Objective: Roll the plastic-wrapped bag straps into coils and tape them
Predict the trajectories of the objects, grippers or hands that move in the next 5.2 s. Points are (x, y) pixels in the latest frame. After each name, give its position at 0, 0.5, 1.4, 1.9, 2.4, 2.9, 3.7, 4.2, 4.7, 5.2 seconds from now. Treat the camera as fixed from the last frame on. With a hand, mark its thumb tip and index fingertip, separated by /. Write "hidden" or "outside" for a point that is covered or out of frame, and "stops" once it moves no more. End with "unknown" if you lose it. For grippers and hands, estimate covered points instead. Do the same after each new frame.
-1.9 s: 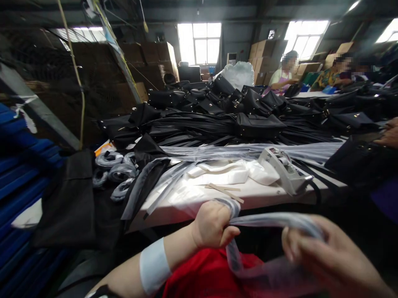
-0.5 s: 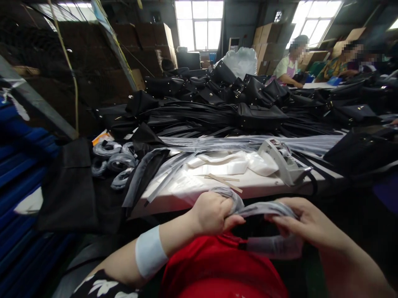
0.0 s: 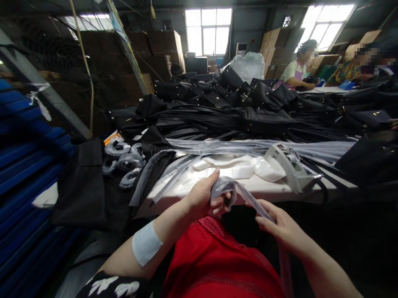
plastic-wrapped black bag strap: (231, 189) (245, 208) (249, 210) (243, 238) (258, 228) (240, 258) (236, 264) (243, 273) stops
white tape strip with brown backing: (229, 186) (229, 186) (229, 186) (229, 186) (229, 186) (229, 186) (235, 177) (257, 263) (250, 265) (254, 253)
left hand: (216, 168)/(229, 196) (247, 213)/(244, 217) (233, 187)/(245, 203) (248, 218)/(249, 213) (244, 213)/(251, 208) (241, 236)/(243, 251) (236, 233)/(242, 246) (246, 242)/(249, 255) (245, 241)/(243, 256) (247, 241)/(248, 257)
right hand: (254, 212)/(244, 208) (252, 227)/(246, 237) (257, 205)/(245, 213) (247, 230)/(242, 235) (263, 230)/(252, 223) (244, 259)/(244, 259) (247, 188)/(243, 187) (269, 267)/(281, 277) (249, 266)/(254, 273) (256, 249)/(262, 259)

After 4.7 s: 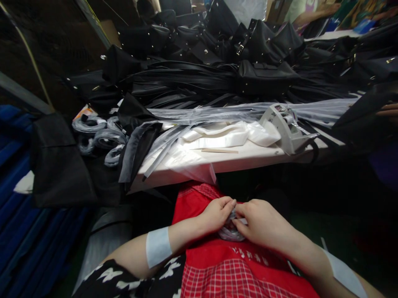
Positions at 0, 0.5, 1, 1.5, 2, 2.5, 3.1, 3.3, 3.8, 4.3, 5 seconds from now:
plastic-wrapped black bag strap: (233, 227) (235, 226) (234, 225) (235, 225) (234, 219) (234, 213) (233, 211) (233, 212) (237, 206) (234, 211) (234, 210)
white tape strip with brown backing: (240, 220) (245, 211) (239, 206) (241, 203) (237, 197) (236, 206) (235, 205) (235, 204) stops
left hand: (237, 201)/(235, 213) (238, 201)/(239, 213) (242, 213)/(236, 214) (242, 214)/(239, 213) (238, 208)/(239, 209) (238, 202)/(237, 208) (238, 196)/(236, 204) (237, 195)/(235, 202) (237, 192)/(237, 202) (235, 196)/(234, 198) (240, 192)/(239, 198)
right hand: (239, 220)/(243, 225) (246, 207)/(251, 214) (237, 204)/(243, 209) (232, 203)/(235, 214) (232, 197)/(237, 204) (236, 196)/(233, 203) (238, 194)/(235, 198) (239, 195)/(235, 196) (240, 189)/(238, 193) (239, 193)/(238, 200) (241, 188)/(241, 193)

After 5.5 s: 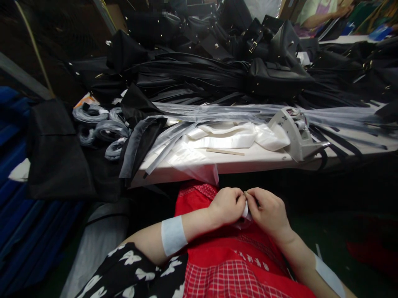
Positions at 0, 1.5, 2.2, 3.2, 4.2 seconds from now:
plastic-wrapped black bag strap: (243, 215) (241, 222) (240, 216) (244, 225) (247, 227)
white tape strip with brown backing: (246, 209) (241, 211) (240, 206) (242, 219) (244, 222)
left hand: (243, 196)/(243, 207) (243, 202)/(241, 209) (241, 198)/(236, 205) (237, 207)/(241, 204) (248, 228)/(247, 216)
right hand: (249, 195)/(247, 199) (247, 191)/(247, 200) (246, 191)/(243, 195) (239, 210)/(247, 217) (247, 217)/(246, 221)

